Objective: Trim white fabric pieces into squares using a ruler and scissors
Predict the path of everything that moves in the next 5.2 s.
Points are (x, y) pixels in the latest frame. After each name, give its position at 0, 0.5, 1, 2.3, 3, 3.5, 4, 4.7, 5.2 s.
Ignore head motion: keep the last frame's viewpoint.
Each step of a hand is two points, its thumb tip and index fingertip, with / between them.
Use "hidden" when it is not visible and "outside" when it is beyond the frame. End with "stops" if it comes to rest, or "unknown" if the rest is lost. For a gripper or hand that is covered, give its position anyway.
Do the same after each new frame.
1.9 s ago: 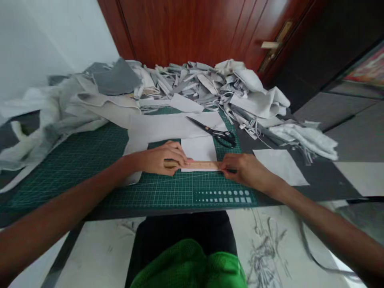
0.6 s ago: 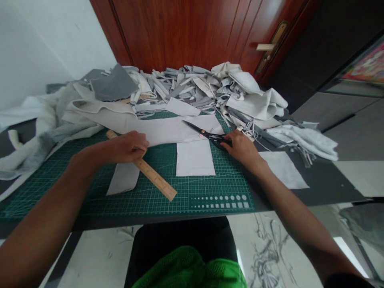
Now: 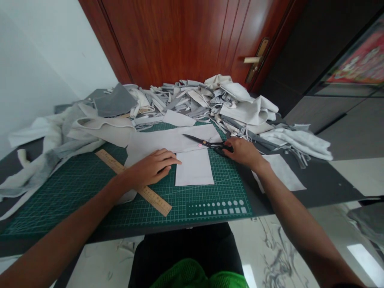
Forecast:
black tailor's scissors: (209, 145) (209, 144) (210, 144) (212, 127) (227, 124) (205, 143) (192, 158) stops
white fabric square: (194, 167) (194, 167) (194, 167) (146, 98) (168, 141) (146, 138) (149, 143) (149, 145) (149, 146)
left hand: (171, 166)/(182, 166) (177, 171)/(185, 169) (178, 162)/(174, 163) (135, 117)/(131, 119) (184, 138)/(189, 157) (164, 135)/(174, 159) (169, 141)/(167, 137) (173, 141)/(165, 132) (174, 142)/(164, 133)
right hand: (224, 150)/(225, 145) (222, 149)/(224, 146) (224, 149)/(227, 147) (209, 142)/(213, 146) (219, 143)/(214, 147) (210, 162)/(202, 171) (200, 185)/(193, 181) stops

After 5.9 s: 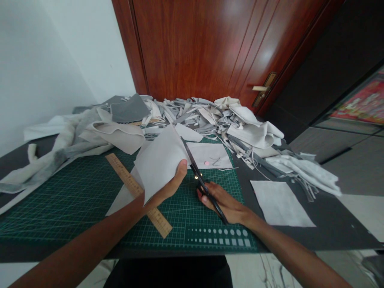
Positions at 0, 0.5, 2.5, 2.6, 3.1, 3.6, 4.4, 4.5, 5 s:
black tailor's scissors: (200, 179) (200, 177) (207, 166) (211, 163) (216, 162) (221, 156) (223, 165) (224, 165) (225, 168)
white fabric square: (160, 160) (160, 160) (166, 141) (172, 135) (177, 141) (182, 144) (190, 159) (190, 160) (188, 165)
left hand: (186, 161)/(177, 155) (186, 161)/(173, 150) (166, 144)/(179, 136) (147, 134)/(173, 125) (179, 145)/(177, 135) (157, 134)/(176, 138) (188, 155)/(190, 153) (189, 158)/(190, 157) (190, 159)/(189, 156)
right hand: (199, 199)/(204, 203) (198, 196)/(205, 203) (208, 179)/(217, 194) (211, 177)/(219, 191) (216, 175)/(230, 182) (225, 168)/(233, 173) (234, 171)/(238, 170) (234, 171)/(239, 170) (235, 175)/(242, 175)

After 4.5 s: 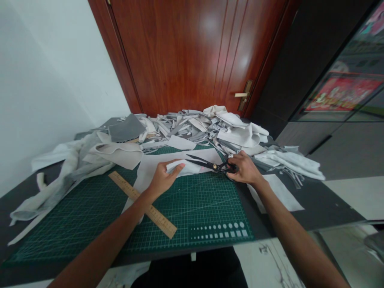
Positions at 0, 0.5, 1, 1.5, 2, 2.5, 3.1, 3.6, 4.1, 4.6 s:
white fabric square: (185, 166) (184, 171) (185, 171) (185, 173) (184, 173) (185, 174) (187, 176) stops
left hand: (184, 164)/(185, 164) (185, 165)/(185, 163) (186, 166)/(183, 164) (184, 166)/(183, 166) (185, 166)/(184, 165) (187, 168)/(182, 168) (188, 170)/(185, 167) (190, 170)/(189, 168) (193, 174)/(192, 170) (190, 172)/(191, 169)
right hand: (227, 171)/(230, 170) (228, 174)/(234, 173) (228, 174)/(234, 174) (227, 175)/(236, 175) stops

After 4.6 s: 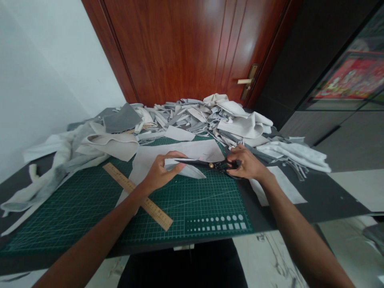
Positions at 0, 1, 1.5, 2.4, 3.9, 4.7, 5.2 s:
black tailor's scissors: (214, 165) (213, 165) (209, 166) (207, 167) (221, 142) (228, 138) (210, 170)
white fabric square: (185, 169) (185, 168) (185, 170) (186, 176) (150, 147) stops
left hand: (186, 164)/(187, 161) (185, 163)/(187, 168) (186, 165)/(189, 170) (187, 168)/(187, 173) (140, 140)/(116, 126) (167, 168)/(171, 166) (181, 166)/(183, 159)
right hand: (224, 170)/(234, 169) (224, 170)/(233, 169) (222, 171)/(230, 170) (220, 173)/(227, 171) (227, 150)/(237, 159) (227, 145)/(230, 159) (230, 173)/(209, 207)

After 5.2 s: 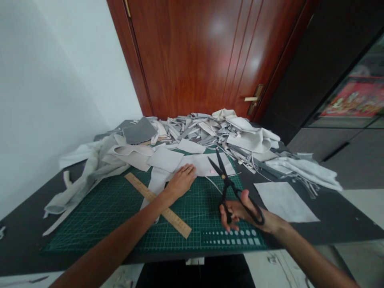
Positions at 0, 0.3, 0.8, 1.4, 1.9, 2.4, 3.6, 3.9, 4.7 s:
black tailor's scissors: (227, 183) (222, 202) (205, 191) (217, 191) (229, 183) (215, 164) (233, 164) (234, 166) (240, 164)
pink-headed pins: (215, 172) (215, 172) (215, 172) (215, 172) (215, 172) (215, 172) (215, 172) (215, 172) (204, 159)
left hand: (194, 176)/(196, 170) (193, 176)/(195, 174) (192, 178)/(195, 179) (192, 179)/(196, 179) (190, 176)/(194, 174) (187, 175)/(193, 174) (180, 175)/(184, 175) (179, 176)/(181, 178) (178, 177)/(180, 181)
right hand: (246, 188)/(226, 219) (235, 204)/(229, 251) (210, 187)/(206, 226) (230, 192)/(225, 226) (256, 203)/(248, 217) (228, 176)/(223, 189) (239, 168)/(246, 173) (242, 167)/(249, 175) (201, 165)/(201, 165)

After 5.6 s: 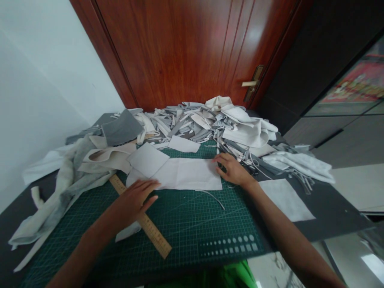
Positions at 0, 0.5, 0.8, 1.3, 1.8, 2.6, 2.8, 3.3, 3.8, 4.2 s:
wooden ruler: (139, 214) (138, 215) (139, 216) (139, 216) (139, 216) (139, 216) (140, 215) (128, 218) (169, 193) (175, 181)
left hand: (156, 197)/(162, 185) (139, 261)/(151, 225) (160, 204)/(166, 185) (177, 179)/(185, 165) (177, 180)/(184, 165) (144, 198)/(139, 185) (139, 224)/(136, 218) (132, 207)/(127, 224) (177, 179)/(178, 184) (179, 179)/(175, 163)
right hand: (215, 168)/(212, 163) (217, 164)/(215, 160) (210, 164)/(210, 158) (194, 176)/(191, 159) (202, 185)/(202, 168) (207, 181)/(210, 173) (204, 183)/(205, 175) (198, 191)/(195, 179) (214, 184)/(208, 187) (214, 180)/(208, 182)

